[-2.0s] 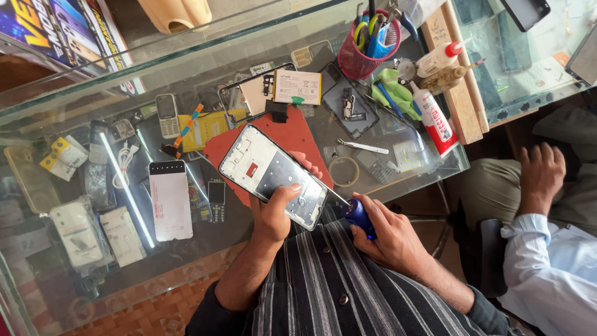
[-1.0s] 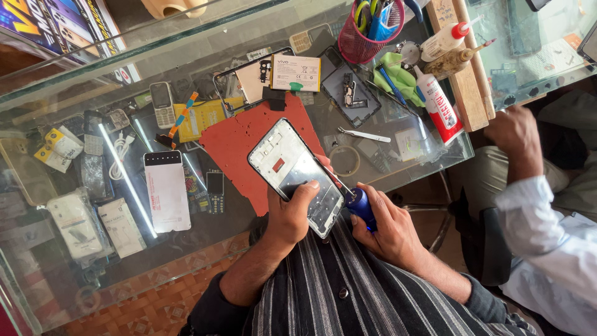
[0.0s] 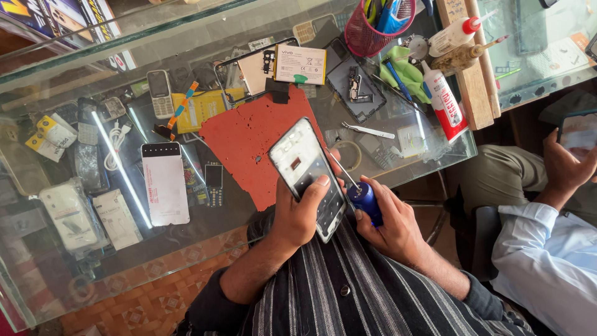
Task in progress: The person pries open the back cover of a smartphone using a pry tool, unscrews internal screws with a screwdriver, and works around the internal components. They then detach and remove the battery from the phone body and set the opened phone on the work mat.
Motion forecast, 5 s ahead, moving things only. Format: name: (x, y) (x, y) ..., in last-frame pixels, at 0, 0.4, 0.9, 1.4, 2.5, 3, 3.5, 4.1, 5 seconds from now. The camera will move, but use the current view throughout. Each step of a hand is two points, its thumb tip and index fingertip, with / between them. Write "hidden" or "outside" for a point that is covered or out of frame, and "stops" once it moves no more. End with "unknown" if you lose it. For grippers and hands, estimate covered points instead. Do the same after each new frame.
smartphone chassis: (308, 179) (300, 217) (262, 215) (274, 254) (288, 209) (256, 224) (245, 190) (238, 184) (235, 162)
blue electric rotary tool: (365, 202) (348, 230) (303, 222) (312, 250) (349, 194) (353, 151) stops
brown stained squeeze bottle: (459, 59) (459, 59) (459, 59) (459, 59) (459, 59) (351, 196) (255, 189) (244, 181) (240, 161)
left hand: (323, 174)/(330, 152) (312, 217)/(316, 191) (270, 216)/(276, 198) (279, 257)/(279, 228) (288, 202)/(280, 188) (256, 218)/(248, 202) (244, 183)/(237, 170) (238, 178)/(231, 166) (234, 157)/(227, 144)
right hand: (358, 210)/(364, 172) (345, 240)/(350, 210) (304, 234)/(308, 209) (307, 256)/(312, 233) (356, 182)/(364, 178) (349, 195)/(362, 193) (261, 186)/(261, 177) (251, 180)/(251, 172) (249, 163)/(249, 154)

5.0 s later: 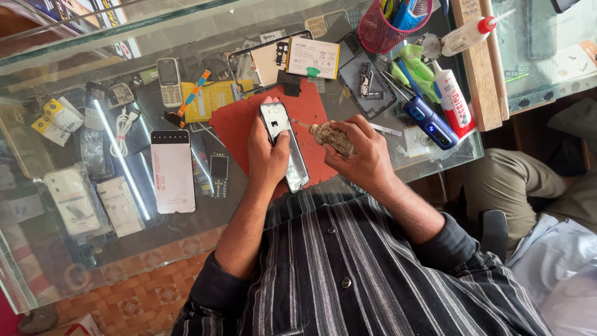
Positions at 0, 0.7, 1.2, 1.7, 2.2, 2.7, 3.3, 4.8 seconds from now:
smartphone chassis: (285, 147) (253, 139) (301, 162) (358, 164) (379, 197) (392, 244) (419, 271) (498, 313)
brown stained squeeze bottle: (333, 139) (310, 162) (448, 211) outside outside outside outside outside
left hand: (281, 134)/(269, 100) (250, 126)/(237, 92) (307, 139)/(296, 96) (360, 145)/(343, 100) (379, 178)/(360, 136) (392, 229)/(376, 193) (419, 259)/(403, 224) (497, 295)/(493, 260)
right hand: (327, 149)/(333, 124) (316, 180)/(318, 155) (378, 183)/(392, 145) (554, 138)/outside (542, 161)/(592, 141) (552, 227)/(596, 208) (557, 254)/outside (523, 285)/(529, 279)

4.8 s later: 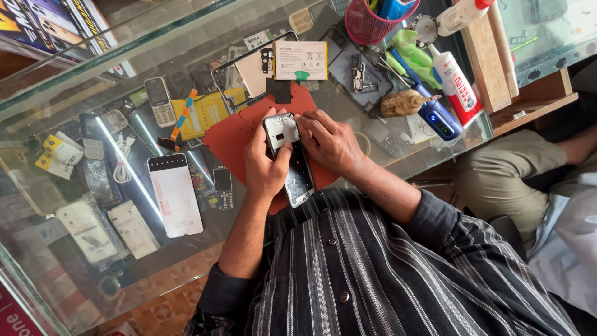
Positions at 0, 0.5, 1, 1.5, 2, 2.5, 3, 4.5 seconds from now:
smartphone chassis: (290, 159) (305, 173) (298, 192) (294, 209) (302, 191) (288, 168) (267, 162) (165, 127)
silver tweezers: hidden hidden hidden (304, 153) (314, 153) (302, 138) (298, 155) (232, 133)
left hand: (287, 143)/(274, 109) (302, 158)/(290, 124) (296, 177)/(283, 143) (289, 189)/(277, 157) (297, 172)/(283, 136) (282, 149)/(263, 109) (261, 143)/(236, 105) (159, 108)/(127, 62)
right hand: (302, 128)/(298, 117) (318, 145)/(312, 133) (312, 165)/(305, 152) (310, 188)/(301, 169) (324, 180)/(313, 163) (312, 163)/(303, 142) (307, 178)/(295, 159) (205, 143)/(184, 121)

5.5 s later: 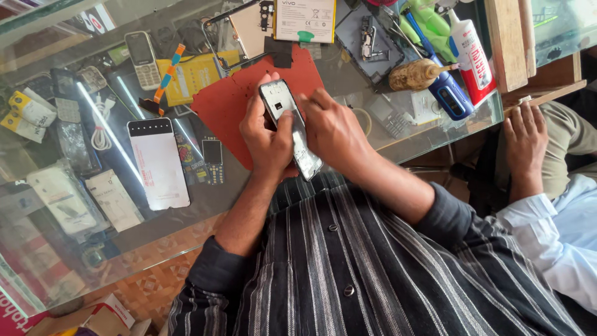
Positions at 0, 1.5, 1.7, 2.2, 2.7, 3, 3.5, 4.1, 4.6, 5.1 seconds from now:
smartphone chassis: (291, 129) (273, 120) (269, 116) (264, 112) (255, 118) (251, 121) (240, 127) (227, 129) (225, 120) (228, 120)
silver tweezers: hidden hidden hidden (273, 67) (272, 90) (273, 107) (276, 139) (273, 161) (238, 82) hidden
left hand: (285, 111)/(267, 75) (266, 103)/(249, 64) (261, 100)/(243, 59) (257, 95)/(238, 55) (249, 101)/(228, 61) (244, 103)/(223, 63) (233, 110)/(211, 70) (221, 113)/(198, 74) (217, 104)/(197, 64) (222, 103)/(201, 62)
right hand: (311, 121)/(300, 99) (285, 92)/(272, 71) (280, 88)/(269, 64) (278, 92)/(266, 69) (282, 114)/(268, 92) (280, 125)/(266, 107) (283, 156)/(266, 135) (284, 187)/(271, 165) (239, 101)/(227, 78) (243, 93)/(225, 68)

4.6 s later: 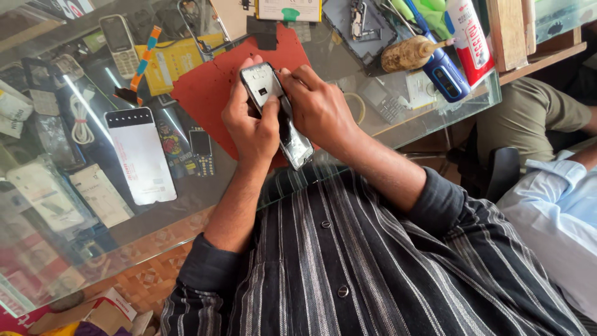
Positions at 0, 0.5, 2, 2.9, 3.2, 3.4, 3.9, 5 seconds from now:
smartphone chassis: (277, 115) (282, 115) (254, 161) (265, 154) (254, 154) (249, 153) (239, 145) (236, 130)
silver tweezers: (291, 77) hidden hidden (295, 170) (294, 188) (290, 190) (240, 112) hidden
left hand: (269, 99)/(252, 60) (275, 98)/(258, 58) (247, 145)/(226, 112) (259, 139)/(240, 105) (249, 140)/(228, 108) (244, 138)/(222, 106) (230, 130)/(209, 95) (228, 116)/(207, 79)
right hand: (291, 96)/(281, 73) (294, 87)/(281, 63) (263, 136)/(252, 118) (309, 189)/(296, 167) (307, 202)/(296, 182) (303, 203)/(292, 184) (247, 122)/(235, 102) (243, 108)/(223, 87)

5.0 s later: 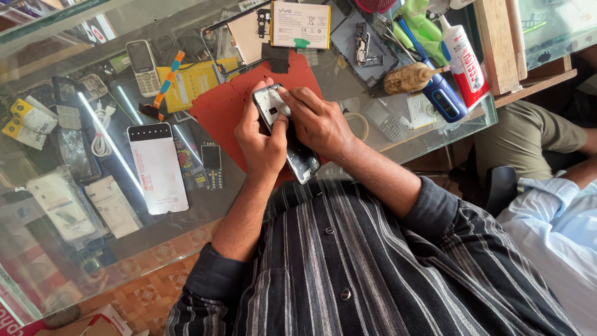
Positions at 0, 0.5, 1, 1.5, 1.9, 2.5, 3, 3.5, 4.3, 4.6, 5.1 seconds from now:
smartphone chassis: (286, 133) (285, 133) (278, 128) (269, 118) (253, 108) (230, 93) (214, 80) (221, 78) (246, 70) (236, 77) (233, 102)
silver tweezers: hidden hidden hidden hidden (304, 146) (303, 70) (345, 64) stops
small blue-handled tool: hidden hidden hidden hidden hidden hidden hidden hidden hidden (318, 85) (305, 116)
left hand: (280, 119)/(264, 83) (278, 118)/(262, 82) (271, 112)/(253, 75) (260, 100)/(242, 66) (246, 92)/(225, 54) (224, 78)/(202, 45) (215, 82)/(191, 59) (233, 83)/(200, 60) (261, 75)/(225, 56) (256, 84)/(198, 61) (256, 101)/(234, 75)
right hand: (295, 111)/(281, 91) (296, 114)/(282, 88) (294, 110)/(282, 92) (308, 140)/(293, 119) (308, 161)/(293, 137) (309, 94)/(297, 57) (412, 28)/(414, 19) outside unknown

